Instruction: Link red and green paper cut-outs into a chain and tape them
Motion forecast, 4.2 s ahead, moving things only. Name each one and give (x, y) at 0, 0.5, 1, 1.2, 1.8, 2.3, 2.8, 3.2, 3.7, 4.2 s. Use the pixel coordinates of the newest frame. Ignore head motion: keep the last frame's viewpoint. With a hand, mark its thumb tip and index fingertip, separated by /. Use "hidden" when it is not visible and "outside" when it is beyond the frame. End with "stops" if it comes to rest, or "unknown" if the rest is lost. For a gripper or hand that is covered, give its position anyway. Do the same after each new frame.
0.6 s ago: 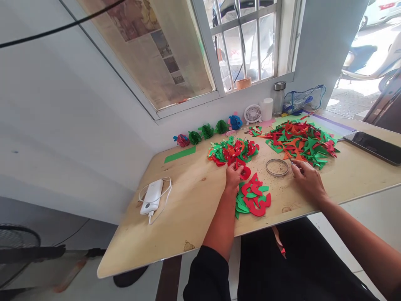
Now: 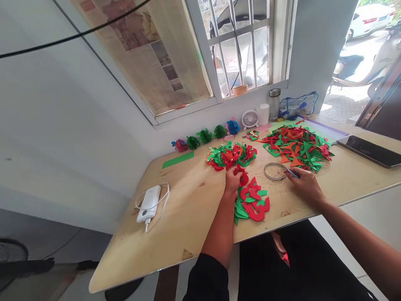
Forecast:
red paper cut-out: (242, 176) (241, 174) (242, 174) (246, 171) (258, 179) (252, 177) (253, 178) (253, 177) (248, 175) (250, 176)
thin white tape roll: (275, 171) (274, 171) (272, 170) (263, 168) (253, 165) (251, 162) (253, 163) stops
blue-handled thread snips: (291, 173) (283, 167) (279, 165) (271, 162) (263, 160) (266, 152) (265, 153) (264, 152) (269, 152) (268, 153)
left hand: (243, 174)/(244, 170) (242, 172)/(241, 170) (247, 169)/(245, 168) (253, 170)/(253, 170) (257, 177)/(261, 173) (256, 174)/(261, 170) (257, 175)/(262, 173) (257, 175)/(261, 173) stops
right hand: (285, 172)/(285, 175) (281, 168)/(284, 169) (278, 166)/(280, 169) (269, 164)/(271, 166) (260, 160)/(262, 163) (263, 150)/(263, 157) (260, 155)/(266, 161) (261, 155)/(264, 160) (263, 153)/(262, 155) (263, 156)/(262, 157)

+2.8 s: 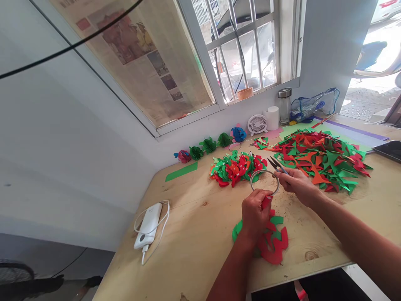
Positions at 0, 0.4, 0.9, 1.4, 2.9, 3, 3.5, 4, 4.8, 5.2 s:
red paper cut-out: (266, 201) (266, 201) (259, 198) (261, 200) (261, 200) (261, 200) (259, 198) stops
blue-handled thread snips: (278, 166) (278, 166) (285, 164) (284, 166) (279, 173) (279, 173) (279, 175) (280, 175) (283, 169) (284, 170)
left hand: (270, 198)/(277, 195) (271, 198)/(276, 195) (272, 197)/(272, 197) (272, 199)/(273, 197) (270, 197)/(272, 193) (269, 197)/(272, 194) (268, 195)/(269, 192) (267, 195)/(268, 191) (268, 195)/(269, 191) (266, 192)/(266, 186)
right hand: (274, 172)/(281, 179) (274, 173)/(278, 178) (277, 171)/(276, 172) (277, 174)/(276, 174) (271, 180)/(270, 179) (271, 181)/(273, 181) (270, 183)/(275, 184) (272, 183)/(276, 182) (275, 176)/(274, 176) (276, 178)/(276, 179)

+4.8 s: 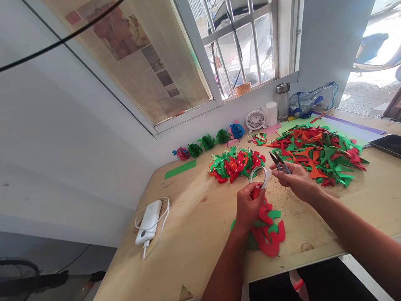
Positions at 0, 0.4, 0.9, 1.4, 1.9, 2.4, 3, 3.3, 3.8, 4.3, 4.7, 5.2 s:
red paper cut-out: (256, 192) (254, 192) (255, 194) (257, 194) (246, 191) stops
thin white tape roll: (259, 177) (263, 181) (258, 181) (263, 184) (257, 188) (258, 190) (259, 191) (259, 191) (259, 191) (258, 190) (260, 190) (261, 191)
blue-handled thread snips: (280, 164) (281, 165) (282, 166) (280, 166) (273, 168) (272, 174) stops
left hand: (265, 190)/(266, 186) (263, 187)/(263, 181) (261, 188)/(260, 175) (261, 192)/(265, 178) (254, 184)/(253, 176) (256, 185)/(256, 177) (258, 186)/(257, 178) (258, 186)/(257, 178) (257, 187)/(257, 179) (255, 187)/(254, 179) (256, 186)/(256, 179) (258, 187)/(258, 178)
right hand: (271, 171)/(272, 171) (272, 173)/(273, 175) (272, 172)/(273, 176) (273, 168)/(274, 170) (273, 166)/(268, 177) (271, 170)/(266, 183) (269, 174)/(266, 185) (269, 174)/(266, 184) (269, 175)/(267, 183) (269, 174)/(271, 184) (267, 177)/(266, 184) (267, 178)/(264, 184)

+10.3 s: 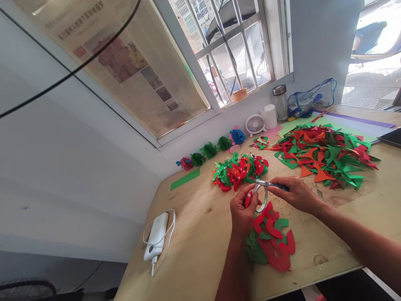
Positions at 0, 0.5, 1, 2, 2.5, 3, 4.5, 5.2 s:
red paper cut-out: (248, 199) (248, 199) (248, 200) (253, 201) (253, 201) (251, 199) (252, 200) (257, 197)
thin white tape roll: (261, 198) (261, 198) (261, 199) (265, 203) (265, 202) (266, 204) (267, 204) (261, 183)
blue-handled thread snips: (272, 185) (273, 182) (272, 184) (272, 187) (272, 187) (272, 186) (271, 187) (278, 177)
left hand: (257, 193)/(256, 185) (258, 193)/(256, 184) (259, 193)/(256, 184) (264, 195)/(263, 187) (265, 195)/(260, 184) (262, 194)/(259, 190) (265, 194)/(262, 191) (266, 191)/(264, 183)
right hand: (267, 188)/(268, 192) (269, 185)/(275, 192) (267, 189)/(272, 192) (266, 192)/(269, 194) (266, 192)/(269, 194) (267, 190)/(267, 192) (267, 191)/(267, 194) (272, 183)/(273, 180)

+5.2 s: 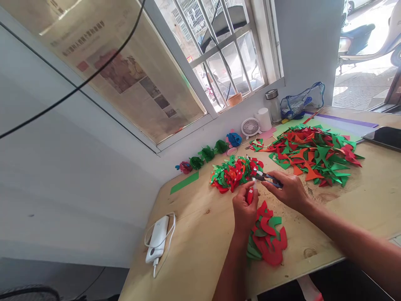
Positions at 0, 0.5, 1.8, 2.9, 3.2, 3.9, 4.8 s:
blue-handled thread snips: (269, 177) (271, 174) (262, 189) stops
left hand: (258, 190)/(256, 184) (280, 192)/(277, 185) (252, 191)/(252, 185) (254, 192)/(254, 187) (254, 193)/(254, 187) stops
right hand: (264, 183)/(265, 180) (267, 178)/(269, 175) (258, 193)/(263, 186) (258, 193)/(263, 189) stops

